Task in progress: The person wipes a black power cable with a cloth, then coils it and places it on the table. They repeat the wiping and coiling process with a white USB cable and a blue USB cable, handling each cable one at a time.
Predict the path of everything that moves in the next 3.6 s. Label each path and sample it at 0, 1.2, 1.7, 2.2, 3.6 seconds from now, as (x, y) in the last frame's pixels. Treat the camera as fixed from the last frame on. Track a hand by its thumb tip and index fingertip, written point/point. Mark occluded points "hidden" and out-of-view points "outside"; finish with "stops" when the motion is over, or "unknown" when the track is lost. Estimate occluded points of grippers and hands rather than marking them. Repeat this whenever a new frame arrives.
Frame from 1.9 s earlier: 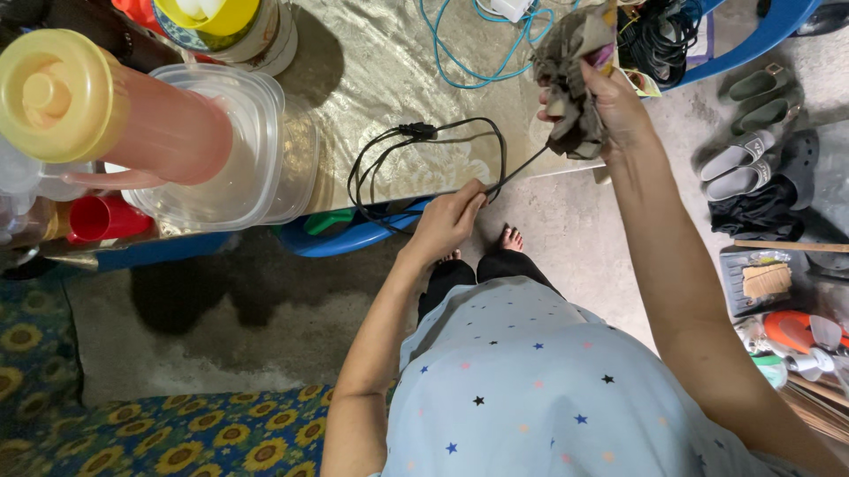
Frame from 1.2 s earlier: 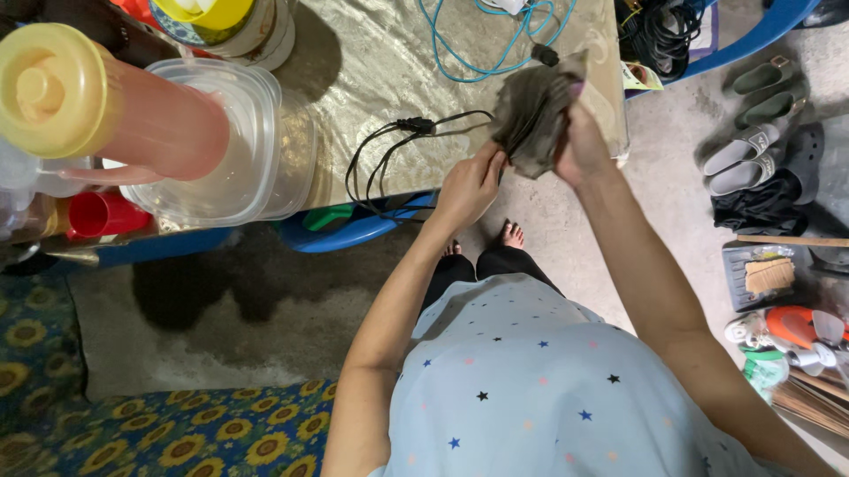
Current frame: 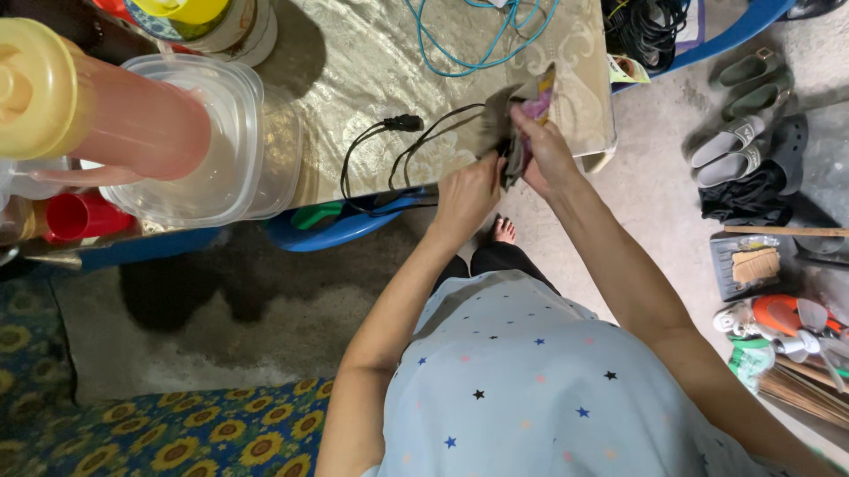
black power cable: (418, 156) (448, 153) (446, 152) (437, 158) (470, 169)
gray patterned cloth: (517, 122) (579, 67) (565, 62) (474, 144) (572, 55)
left hand: (504, 162)/(492, 167) (500, 177)/(489, 181) (440, 165)/(450, 179) (467, 176)/(463, 182) (475, 163)/(473, 175)
right hand: (519, 109)/(512, 111) (597, 30)/(580, 42) (570, 21)/(559, 35) (483, 113)/(471, 124) outside/(558, 20)

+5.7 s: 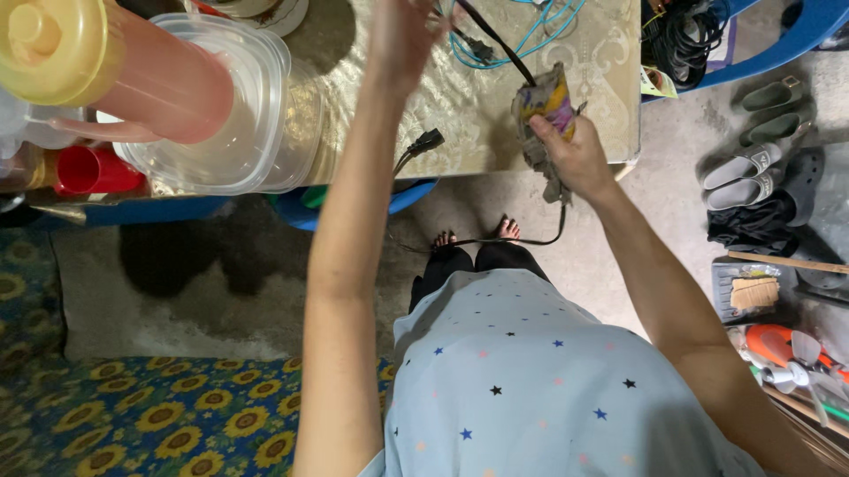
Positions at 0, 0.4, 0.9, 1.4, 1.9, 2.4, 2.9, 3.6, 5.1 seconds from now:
black power cable: (511, 64) (459, 60) (448, 55) (458, 27) (413, 35) (401, 33) (414, 39) (445, 59) (452, 75)
gray patterned cloth: (545, 126) (515, 131) (529, 113) (531, 141) (516, 159) (514, 148) (535, 154) (625, 115) (622, 118)
right hand: (534, 125)/(530, 132) (508, 135)/(505, 144) (518, 118)/(513, 120) (513, 141)/(512, 146) (504, 156)/(503, 144) (506, 149)/(505, 142) (526, 153)/(524, 155) (606, 113)/(611, 105) (624, 94)/(633, 67)

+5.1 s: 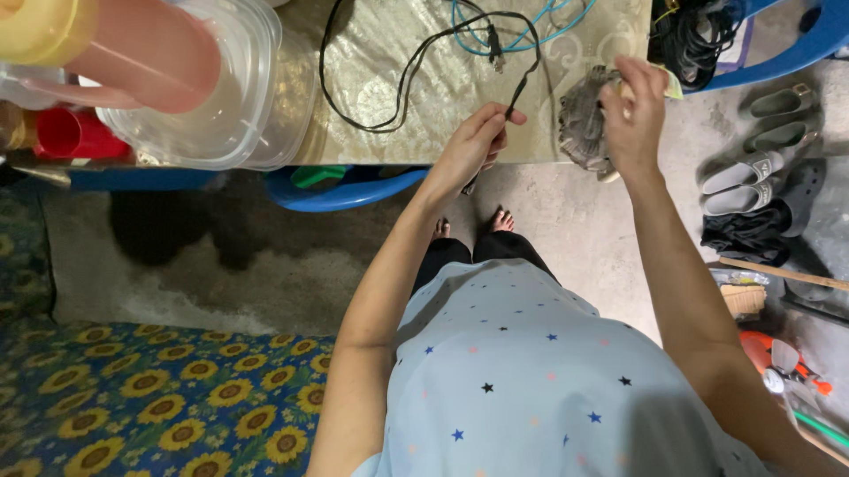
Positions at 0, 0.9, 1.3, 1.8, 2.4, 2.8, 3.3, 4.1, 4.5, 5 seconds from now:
black power cable: (424, 66) (406, 81) (363, 71) (389, 103) (400, 122) (313, 97) (369, 101) (412, 133) (344, 116) (385, 108)
gray patterned cloth: (588, 122) (488, 159) stops
left hand: (501, 117)/(521, 122) (362, 133)/(384, 137) (352, 89)/(360, 54) (390, 125)/(407, 108) (393, 141)/(410, 161) (249, 107)/(281, 86) (384, 109)/(379, 96) (344, 127)/(375, 142) (287, 90)/(311, 77) (408, 120)/(395, 104)
right hand: (600, 96)/(610, 69) (517, 24)/(507, 24) (427, 150)/(421, 136) (425, 124)/(436, 117) (442, 93)/(448, 109) (440, 129)/(431, 117) (407, 166)/(420, 157) (444, 79)/(445, 106) (419, 173)/(400, 132) (422, 160)/(423, 129)

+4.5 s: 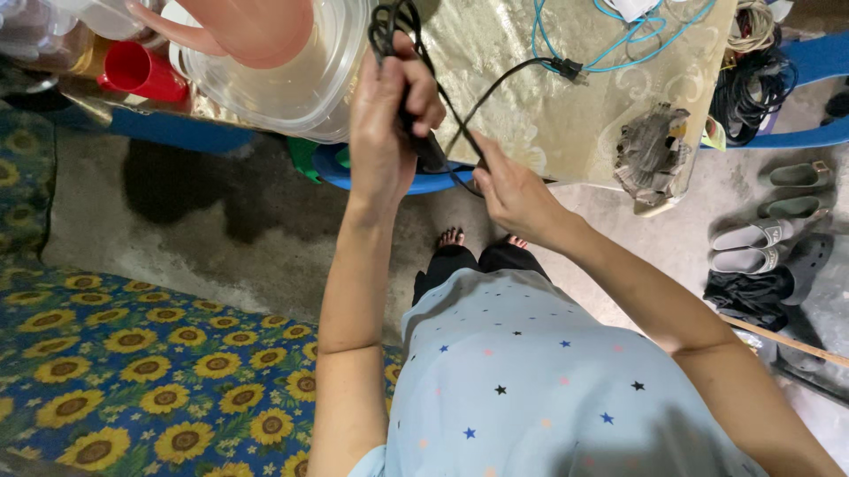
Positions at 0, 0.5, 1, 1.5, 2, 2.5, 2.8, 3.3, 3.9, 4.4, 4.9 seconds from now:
black power cable: (431, 99) (471, 101) (499, 141) (504, 141) (435, 84) (471, 81) (489, 101) (491, 70) (488, 25) (565, 62) (584, 12)
left hand: (396, 61)/(420, 54) (489, 118)/(476, 100) (482, 121)/(497, 152) (473, 104)/(486, 136) (434, 56)/(449, 57) (491, 94)/(476, 74) (491, 102)/(485, 118) (431, 37)/(468, 49) (524, 47)/(512, 17) (572, 71)/(563, 78) outside
right hand: (479, 172)/(472, 128) (498, 157)/(507, 128) (505, 127)/(504, 104) (547, 101)/(513, 103) (493, 169)/(478, 123) (510, 133)/(517, 101) (533, 120)/(546, 100) (528, 76)/(503, 64) (506, 154)/(501, 144) (586, 106)/(602, 89) (613, 95)/(625, 74)

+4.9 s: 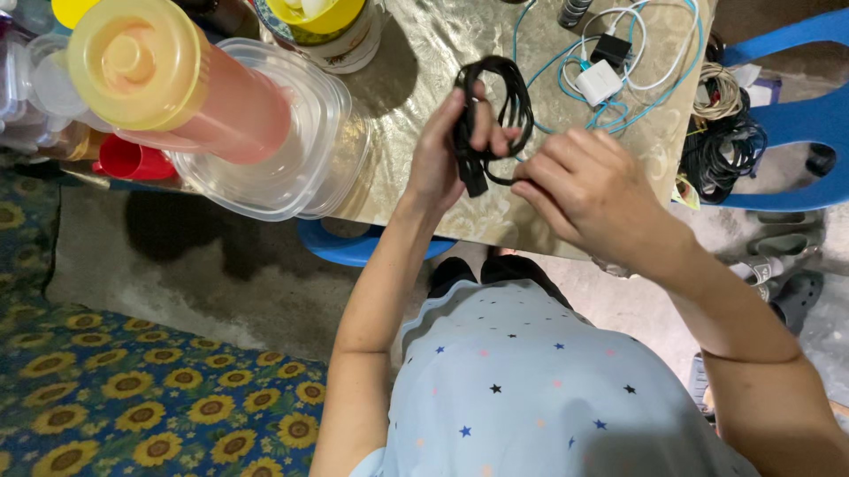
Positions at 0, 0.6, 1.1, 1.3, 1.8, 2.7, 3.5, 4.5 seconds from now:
black power cable: (492, 117) (489, 106) (523, 122) (558, 168) (538, 182) (525, 170) (498, 147) (396, 103)
left hand: (453, 92)/(485, 96) (441, 82)/(468, 91) (513, 117)/(543, 118) (532, 146)/(564, 157) (514, 173)/(529, 167) (515, 154)/(515, 154) (477, 137)/(488, 129) (403, 129)/(400, 103)
right hand: (518, 190)/(526, 173) (531, 244)/(512, 231) (560, 240)/(539, 208) (593, 185)/(584, 154) (564, 145)/(544, 134) (559, 135)/(547, 159) (520, 100)/(501, 108) (410, 97)/(399, 78)

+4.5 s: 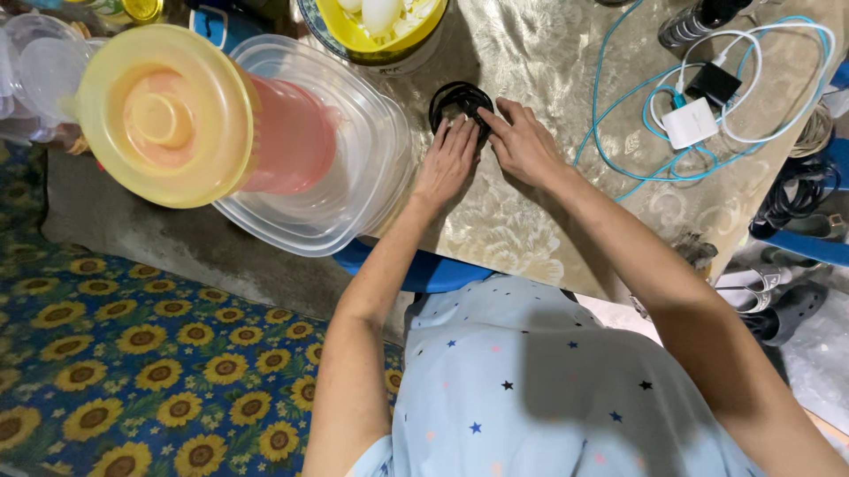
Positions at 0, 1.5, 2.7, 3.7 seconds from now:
black power cable: (460, 111) (459, 93) stops
white USB cable with black charger: (730, 82) (730, 82) (793, 58) (674, 175)
left hand: (471, 157)/(472, 126) (605, 177)/(619, 167) (678, 166)/(683, 149) (598, 185)/(606, 183)
right hand: (493, 138)/(482, 110) (759, 211)/(762, 199) (780, 81)/(803, 51) outside

